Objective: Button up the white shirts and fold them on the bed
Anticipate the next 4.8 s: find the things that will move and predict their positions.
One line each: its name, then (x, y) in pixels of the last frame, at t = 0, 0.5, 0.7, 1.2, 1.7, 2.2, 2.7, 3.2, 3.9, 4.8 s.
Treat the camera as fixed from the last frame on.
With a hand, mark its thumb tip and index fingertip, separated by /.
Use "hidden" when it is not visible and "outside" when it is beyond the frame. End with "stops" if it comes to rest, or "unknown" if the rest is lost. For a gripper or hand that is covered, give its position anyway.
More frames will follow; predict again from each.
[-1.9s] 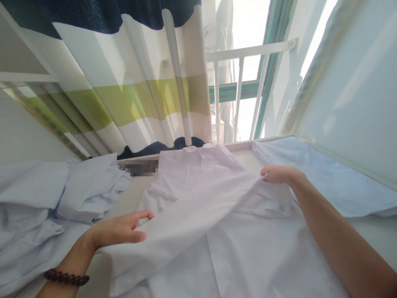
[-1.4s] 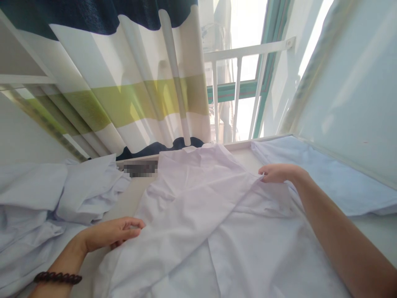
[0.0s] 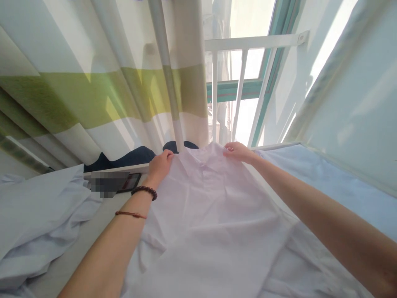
white collared shirt: (217, 232) (212, 232) (213, 235) (215, 239) (213, 259) (215, 268) (213, 271) (222, 274) (225, 274) (221, 282)
left hand: (171, 153)/(172, 155) (177, 167)/(178, 159) (182, 180)/(183, 171) (179, 185)/(182, 175) (174, 237)/(163, 237) (199, 238)/(195, 247) (209, 274)/(201, 212) (198, 243)/(200, 230) (207, 249)/(211, 249) (180, 273)/(181, 241)
right hand: (224, 152)/(224, 151) (225, 164)/(222, 148) (238, 163)/(234, 154) (230, 169)/(232, 158) (216, 227)/(211, 211) outside/(216, 297) outside/(223, 297) (299, 197)/(297, 193) (366, 161)/(363, 163) outside

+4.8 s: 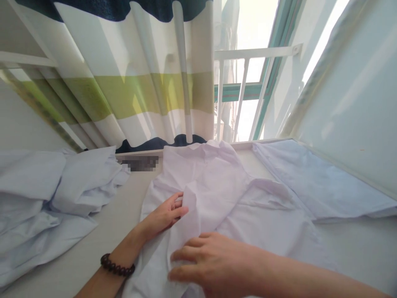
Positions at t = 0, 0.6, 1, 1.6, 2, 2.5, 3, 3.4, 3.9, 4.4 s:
white collared shirt: (217, 219) (217, 221) (216, 223) (213, 217) (211, 210) (208, 207) (212, 212) (214, 216) (210, 215) (211, 214)
left hand: (191, 206)/(191, 196) (184, 227)/(177, 228) (166, 228)/(177, 214) (133, 238)/(130, 237) (166, 173)/(160, 173) (166, 172)/(157, 178) (161, 182)/(155, 178) (153, 183)/(153, 180) (147, 189)/(150, 189) (181, 171)/(178, 166)
right hand: (191, 293)/(176, 284) (190, 292)/(173, 294) (206, 182)/(199, 176) (220, 165)/(219, 156) (219, 166)/(220, 157) (238, 155)/(239, 159) (266, 182)/(263, 176) (275, 185)/(275, 182) (283, 187)/(279, 190) (231, 153)/(234, 152)

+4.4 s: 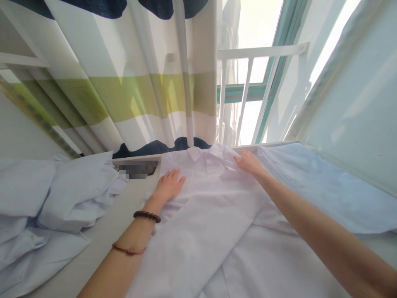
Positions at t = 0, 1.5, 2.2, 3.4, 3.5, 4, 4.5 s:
left hand: (183, 178)/(179, 172) (185, 177)/(180, 170) (185, 175)/(178, 168) (187, 183)/(185, 173) (185, 183)/(182, 173) (211, 191)/(209, 191) (205, 191)/(207, 190)
right hand: (235, 158)/(238, 157) (224, 168)/(231, 161) (222, 167)/(230, 159) (255, 172)/(256, 174) (257, 174)/(259, 177) (242, 160)/(241, 160) (250, 154)/(252, 159)

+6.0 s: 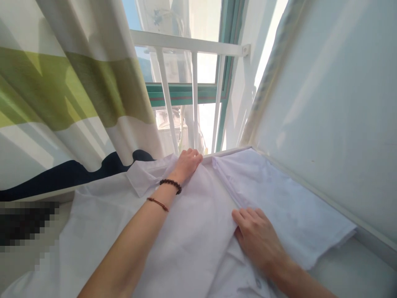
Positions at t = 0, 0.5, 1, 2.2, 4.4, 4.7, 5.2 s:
white collared shirt: (167, 244) (170, 258) (170, 258) (170, 258) outside outside outside
left hand: (198, 160)/(201, 163) (191, 186)/(203, 183) (198, 190)/(204, 181) (90, 241)/(89, 221) unknown
right hand: (243, 222)/(235, 227) (227, 221)/(217, 207) (212, 237)/(216, 210) (184, 192)/(196, 176) (196, 229)/(199, 204) (171, 245)/(180, 211) (171, 250)/(177, 218)

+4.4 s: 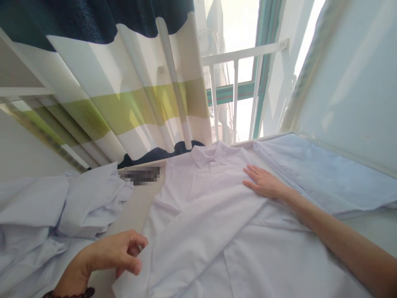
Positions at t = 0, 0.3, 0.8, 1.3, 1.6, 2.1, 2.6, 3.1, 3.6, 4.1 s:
white collared shirt: (220, 228) (221, 227) (222, 227) (220, 217) (220, 217) (220, 217) (220, 217) (220, 217) (216, 200) (214, 195)
left hand: (143, 273)/(144, 266) (173, 227)/(171, 226) (146, 276)/(173, 237) (166, 226)/(165, 220) (196, 174)/(192, 169) (185, 179)/(177, 172) (182, 178)/(178, 172) (182, 172)/(179, 176) (183, 163)/(181, 153) (171, 155)/(174, 156)
right hand: (243, 182)/(243, 170) (229, 184)/(231, 170) (229, 188)/(229, 175) (230, 189)/(229, 176) (220, 171)/(225, 168) (232, 164)/(236, 157) (232, 163)/(238, 155) (230, 162)/(236, 154) (230, 158)/(234, 151) (238, 155)/(235, 152)

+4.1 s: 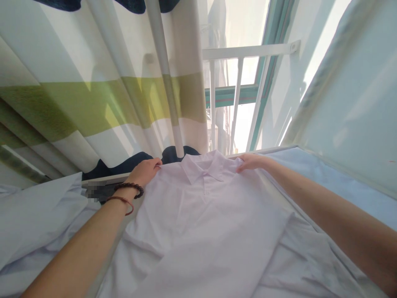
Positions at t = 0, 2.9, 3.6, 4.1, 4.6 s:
right hand: (238, 171)/(235, 166) (240, 154)/(238, 150) (217, 179)/(219, 167) (221, 171)/(220, 161) (220, 160)/(222, 165)

